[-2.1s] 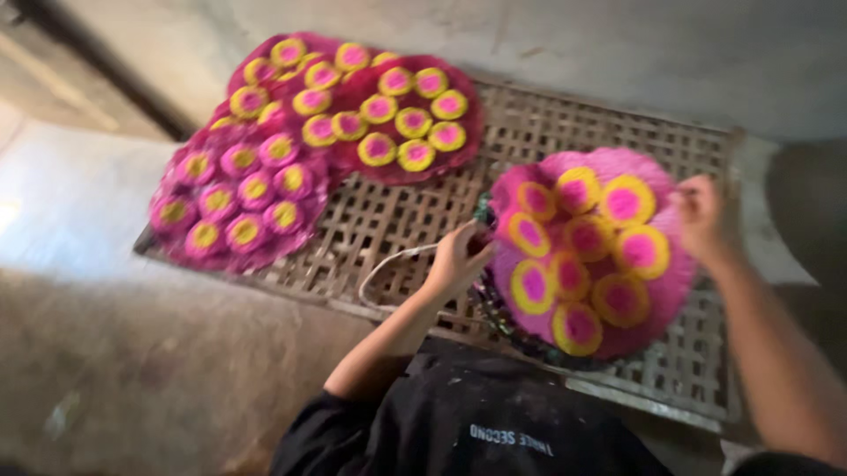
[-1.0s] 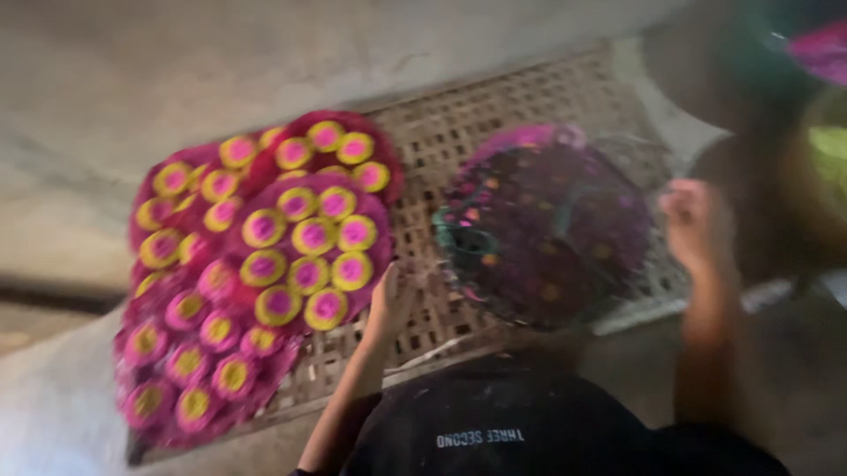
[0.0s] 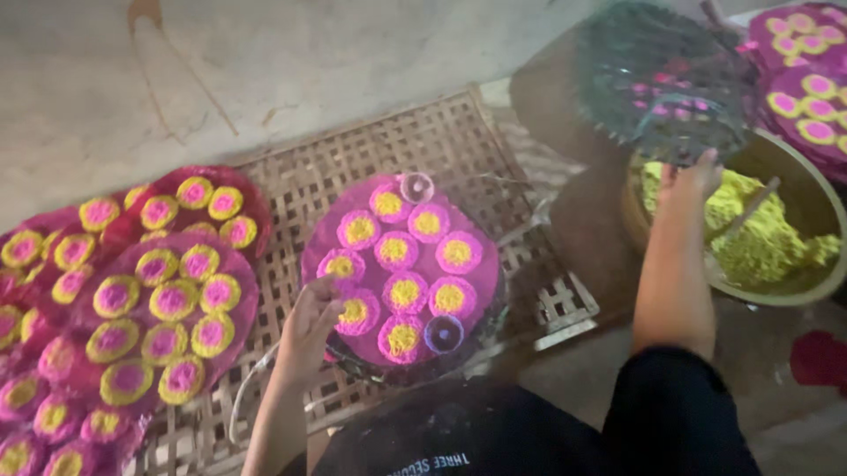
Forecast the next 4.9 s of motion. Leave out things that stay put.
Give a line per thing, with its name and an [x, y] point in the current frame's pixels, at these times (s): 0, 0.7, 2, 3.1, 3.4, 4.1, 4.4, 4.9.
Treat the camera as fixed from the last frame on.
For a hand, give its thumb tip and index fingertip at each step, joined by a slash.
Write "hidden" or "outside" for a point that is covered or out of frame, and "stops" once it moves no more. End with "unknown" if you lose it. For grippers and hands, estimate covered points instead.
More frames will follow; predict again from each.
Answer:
pink sheet of pink-rimmed cakes: [400, 264] [400, 264] [400, 264] [419, 278] [311, 289] [127, 391] stops
dark woven tray with green string: [666, 82] [655, 118] [655, 118] hidden hidden hidden hidden hidden
dark round woven tray: [410, 370] [410, 370] [410, 370] [410, 370] [410, 370] [410, 370] [390, 289] [651, 104]
small clear cup: [417, 188] [451, 172] hidden hidden hidden hidden hidden hidden
small purple cup: [443, 335] [443, 335] [557, 236] hidden hidden hidden hidden hidden
left hand: [338, 308]/[334, 281] [312, 339]/[306, 317] [300, 323]/[297, 303] [350, 237]/[338, 221] [239, 242]/[243, 234] [275, 333]/[270, 318] [341, 309]/[328, 291] [355, 285]/[348, 256]
right hand: [722, 145]/[714, 141] [453, 167]/[447, 159] [549, 250]/[570, 215] [527, 246]/[527, 246] [437, 222]/[441, 225] [506, 275]/[527, 264] [519, 275]/[534, 265] [714, 170]/[707, 167]

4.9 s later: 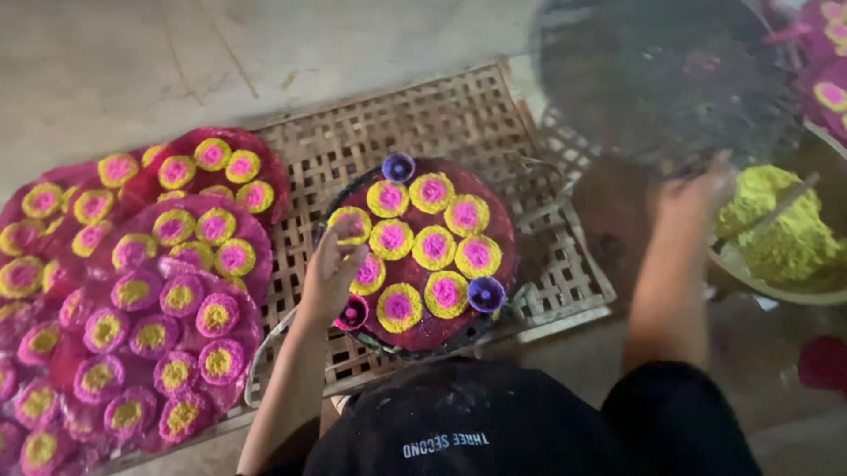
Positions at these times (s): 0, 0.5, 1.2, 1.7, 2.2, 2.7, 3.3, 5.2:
red sheet of yellow-rimmed cakes: [421, 251] [421, 251] [421, 251] [421, 251] [421, 251] [421, 251] [407, 256] [247, 180]
dark round woven tray: [668, 79] [716, 95] stops
small blue cup: [398, 168] [398, 168] [467, 295] [541, 262] hidden hidden hidden hidden
small purple cup: [486, 295] [486, 295] [473, 303] [535, 267] [601, 239] [617, 257] stops
small pink cup: [349, 313] [344, 315] [381, 291] [544, 262] hidden hidden hidden hidden
left hand: [360, 249]/[353, 219] [371, 327]/[332, 289] [400, 311]/[373, 261] [492, 316]/[472, 241] [317, 290]/[299, 269] [326, 249]/[315, 242] [336, 239]/[328, 238] [263, 274]/[263, 257]
right hand: [719, 152]/[712, 150] [429, 177]/[441, 144] [471, 315]/[460, 268] [530, 279]/[543, 240] [568, 231]/[604, 200] [499, 230]/[506, 225] [504, 227]/[511, 221] [456, 193]/[474, 167]

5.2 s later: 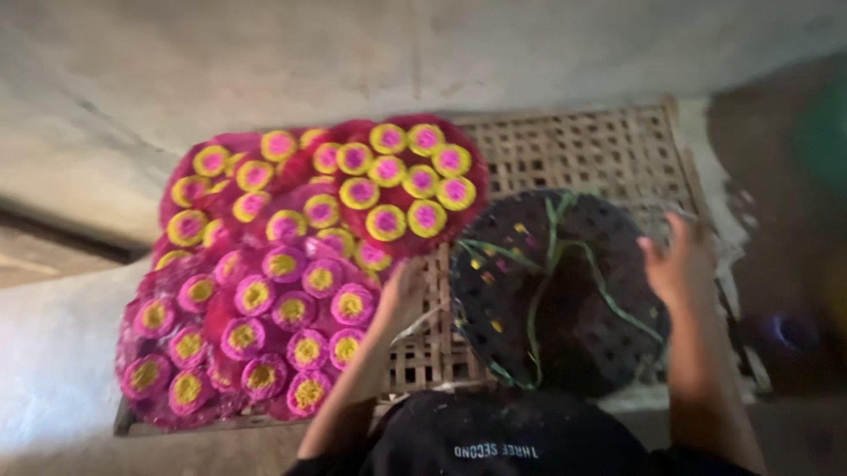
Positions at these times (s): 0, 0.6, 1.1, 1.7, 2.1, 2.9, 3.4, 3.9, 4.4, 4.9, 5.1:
pink sheet of yellow-rimmed cakes: hidden hidden [599, 303] [599, 303] [599, 303] [599, 303] [599, 303] [599, 303] [610, 317] [490, 192] [451, 178]
dark woven tray with green string: [559, 291] [577, 301] outside outside stops
small blue cup: hidden hidden [683, 247] [688, 243] [701, 316] outside hidden hidden hidden hidden hidden
small dark blue cup: hidden hidden [636, 384] [636, 384] [636, 384] [821, 318] [818, 325] [841, 353] stops
small purple cup: hidden hidden hidden [526, 307] [494, 308] [834, 318] hidden hidden hidden hidden hidden
left hand: [422, 280]/[422, 263] [449, 303]/[435, 279] [602, 301]/[588, 272] [542, 316]/[515, 283] [516, 322]/[491, 285] [572, 357]/[561, 311] [502, 343]/[492, 314] [509, 308]/[491, 289] [510, 289]/[502, 284] [388, 150]/[379, 144] [340, 154]/[328, 148]
right hand: [642, 241]/[668, 218] [701, 317]/[692, 314] outside [638, 241]/[670, 202] [647, 316]/[660, 275] [782, 320]/[830, 303] [789, 319]/[844, 295] [693, 299]/[706, 296] [707, 285]/[712, 285] [594, 157]/[599, 159] [560, 194]/[576, 175]

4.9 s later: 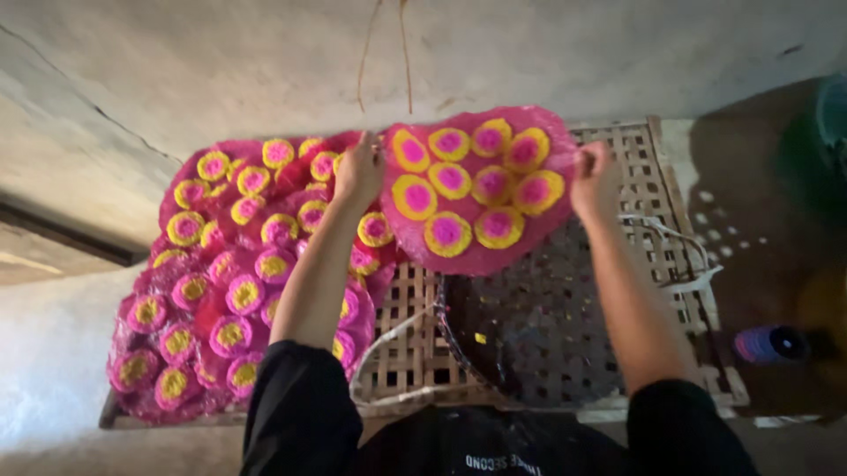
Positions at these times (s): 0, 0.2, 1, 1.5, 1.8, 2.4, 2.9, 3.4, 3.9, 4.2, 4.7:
pink sheet of yellow-rimmed cakes: [476, 185] [430, 169] stops
red sheet of yellow-rimmed cakes: hidden hidden hidden [554, 289] [554, 289] [554, 289] [554, 289] [554, 289] [554, 289] [554, 289] [561, 310]
dark round woven tray: [543, 317] [543, 317] [590, 301] outside outside outside stops
woven tray with white rope handles: hidden hidden hidden [547, 282] [547, 282] [547, 282] [547, 282] [547, 282] [547, 282] [535, 285] [556, 304]
small clear cup: hidden hidden hidden [615, 223] [615, 223] [579, 220] [621, 339] [759, 309] [790, 311] [793, 332] [793, 332]
small blue cup: hidden hidden hidden [589, 345] [589, 345] [589, 345] [613, 346] [748, 311] [782, 314] hidden hidden
small red cup: hidden hidden hidden [494, 318] [480, 296] [445, 302] [570, 304] hidden hidden hidden hidden
left hand: [380, 148]/[373, 143] [337, 153]/[326, 148] [463, 296]/[457, 278] [586, 280]/[573, 253] [476, 317]/[464, 294] [450, 312]/[421, 281] [563, 328]/[550, 282] [665, 357]/[640, 288] [459, 313]/[437, 291] [446, 287]/[420, 273] [471, 319]/[460, 302]
right hand: [577, 150]/[583, 153] [550, 188]/[565, 169] [689, 321]/[688, 319] outside unknown

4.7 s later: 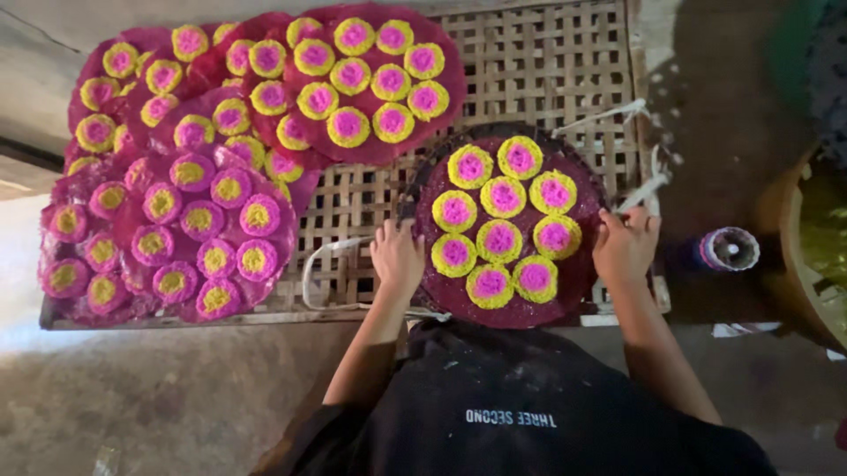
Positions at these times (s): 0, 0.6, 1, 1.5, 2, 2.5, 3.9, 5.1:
red sheet of yellow-rimmed cakes: [503, 227] [514, 223] [461, 135] [412, 26] stops
woven tray with white rope handles: [506, 222] [509, 219] [509, 219] [509, 219] [498, 195] [728, 203] outside outside
left hand: [420, 239]/[409, 222] [432, 213]/[442, 193] [350, 115]/[359, 88] [372, 168]/[365, 150] [403, 199]/[390, 187] [503, 195]/[474, 168] outside outside
right hand: [602, 229]/[602, 216] [598, 200]/[607, 197] [556, 73]/[564, 71] [587, 173]/[603, 158] [597, 221]/[610, 221] outside outside outside

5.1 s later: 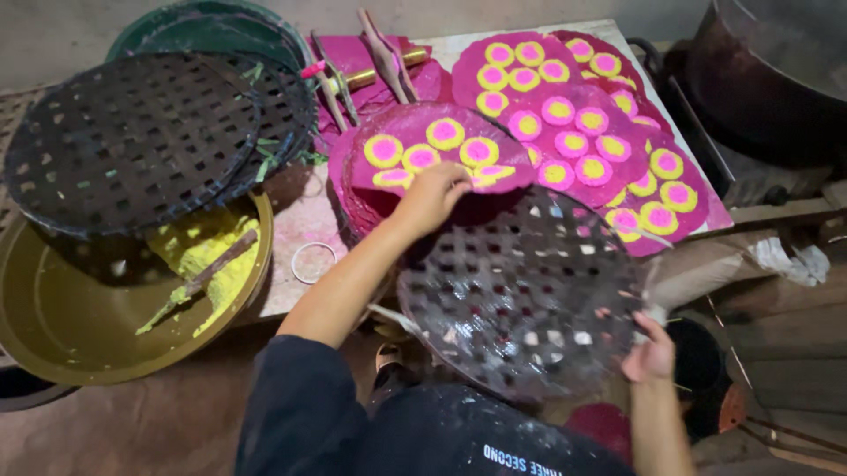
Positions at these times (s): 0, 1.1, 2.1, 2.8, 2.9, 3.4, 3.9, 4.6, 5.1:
woven tray with white rope handles: [523, 291] [441, 194] [432, 196] stops
pink sheet of pale yellow-rimmed cakes: [437, 156] [449, 178] [442, 191] [440, 183] stops
crumpled yellow and pink cake: hidden [410, 159] [403, 184] [444, 172] [444, 175] [442, 183] stops
round yellow and pink cake: hidden [425, 130] [406, 146] [406, 146] [406, 146] [404, 151] [409, 153] [411, 163] [423, 173]
left hand: [467, 189]/[465, 182] [341, 204]/[344, 192] [347, 244]/[338, 239] [334, 256]/[323, 239] [330, 253]/[320, 237] [324, 258]/[310, 240] [317, 258]/[303, 244] [318, 254]/[304, 233] [315, 255]/[301, 237]
right hand: [641, 317]/[625, 298] [547, 206]/[540, 194] [612, 118]/[633, 112] [456, 178]/[435, 160] [455, 173]/[437, 156] [414, 148]/[407, 136] [427, 163]/[433, 156] [417, 175]/[421, 168] [438, 170]/[434, 164]

